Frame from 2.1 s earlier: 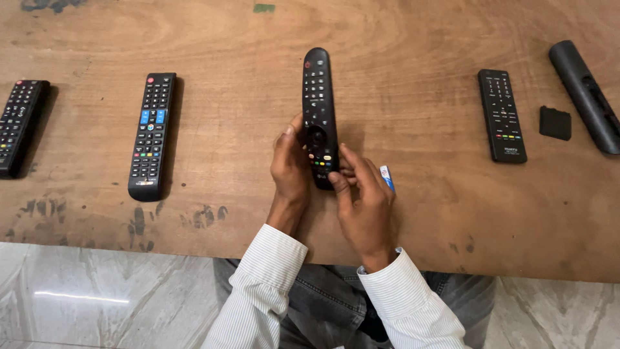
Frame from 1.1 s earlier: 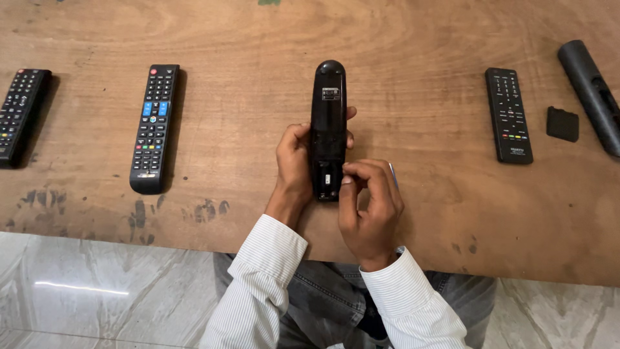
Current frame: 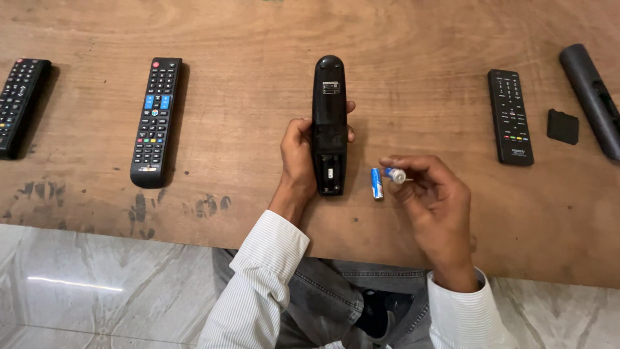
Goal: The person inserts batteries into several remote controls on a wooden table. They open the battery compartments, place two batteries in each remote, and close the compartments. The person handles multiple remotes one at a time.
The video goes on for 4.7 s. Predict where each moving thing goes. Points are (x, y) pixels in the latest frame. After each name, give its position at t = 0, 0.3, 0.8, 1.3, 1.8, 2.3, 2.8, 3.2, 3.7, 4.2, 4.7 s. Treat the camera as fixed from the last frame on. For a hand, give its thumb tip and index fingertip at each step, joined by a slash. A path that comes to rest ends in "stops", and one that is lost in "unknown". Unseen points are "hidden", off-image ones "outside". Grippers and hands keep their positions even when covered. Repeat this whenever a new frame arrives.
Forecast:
blue AA battery: (393, 174) (373, 187) (361, 195) (362, 197) (355, 190) (336, 179) (335, 175) (333, 174) (330, 171) stops
right hand: (394, 179)/(394, 165) (369, 191)/(371, 175) (352, 205)/(356, 177) (360, 202)/(371, 174) (360, 191)/(368, 177) (346, 191)/(349, 177) (347, 190)/(347, 179) (341, 193)/(341, 184) (336, 193)/(337, 184) stops

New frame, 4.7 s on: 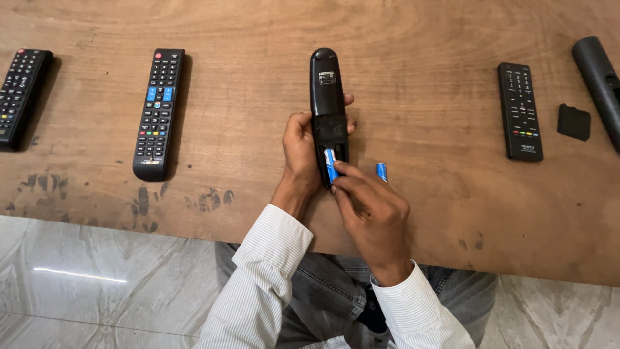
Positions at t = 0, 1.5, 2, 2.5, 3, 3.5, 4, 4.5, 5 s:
blue AA battery: (382, 174) (382, 174) (382, 174) (382, 174) (384, 177) (388, 169) (391, 171) (350, 170) (340, 169)
right hand: (338, 187)/(338, 177) (332, 183)/(331, 171) (332, 185)/(331, 173) (370, 185)/(391, 162) (378, 179)/(385, 166) (392, 179)/(396, 154) (403, 174)/(394, 155) (350, 175)/(353, 149) (340, 173)/(340, 147)

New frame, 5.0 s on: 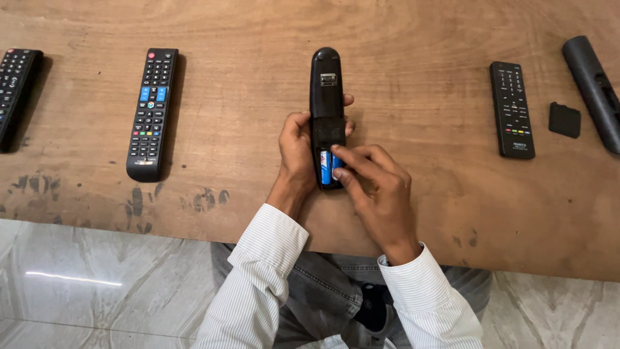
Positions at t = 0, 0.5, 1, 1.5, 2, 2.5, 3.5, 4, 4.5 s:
black rounded LG remote: (327, 118) (328, 119) (329, 119) (328, 120) (329, 120) (327, 119) (361, 115) (360, 118) (361, 112)
left hand: (307, 111)/(346, 95) (306, 111)/(352, 98) (306, 111)/(349, 100) (309, 109)/(335, 111) (309, 110)/(334, 111) (306, 108)/(336, 114) (345, 121)/(355, 103) (341, 123)/(351, 109) (351, 127)/(340, 91)
right hand: (336, 173)/(335, 147) (335, 173)/(334, 144) (335, 172)/(333, 144) (334, 171)/(334, 144) (334, 169)/(334, 146) (336, 172)/(335, 153) (369, 166)/(360, 137) (367, 169)/(361, 140) (363, 167)/(363, 130)

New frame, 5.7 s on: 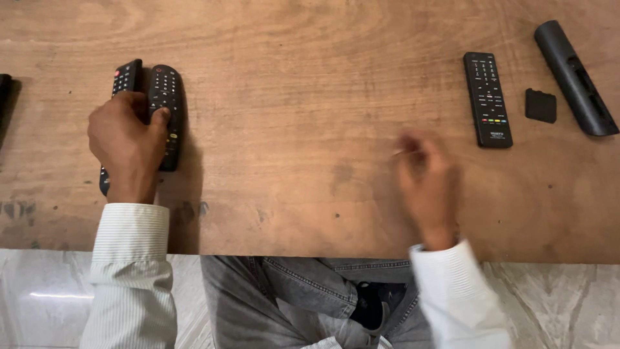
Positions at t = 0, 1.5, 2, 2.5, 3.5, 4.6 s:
slim flat black remote: (487, 100) (334, 120) (329, 128) (327, 128) (326, 127) (321, 121)
left hand: (163, 113)/(145, 103) (302, 117)/(344, 115) (297, 121)/(347, 135) (289, 121)/(335, 123) (292, 120)/(335, 124) (291, 121)/(330, 114)
right hand: (402, 151)/(403, 134) (361, 170)/(344, 148) (357, 173)/(352, 163) (346, 182)/(352, 164) (317, 193)/(332, 185) (318, 187)/(333, 150)

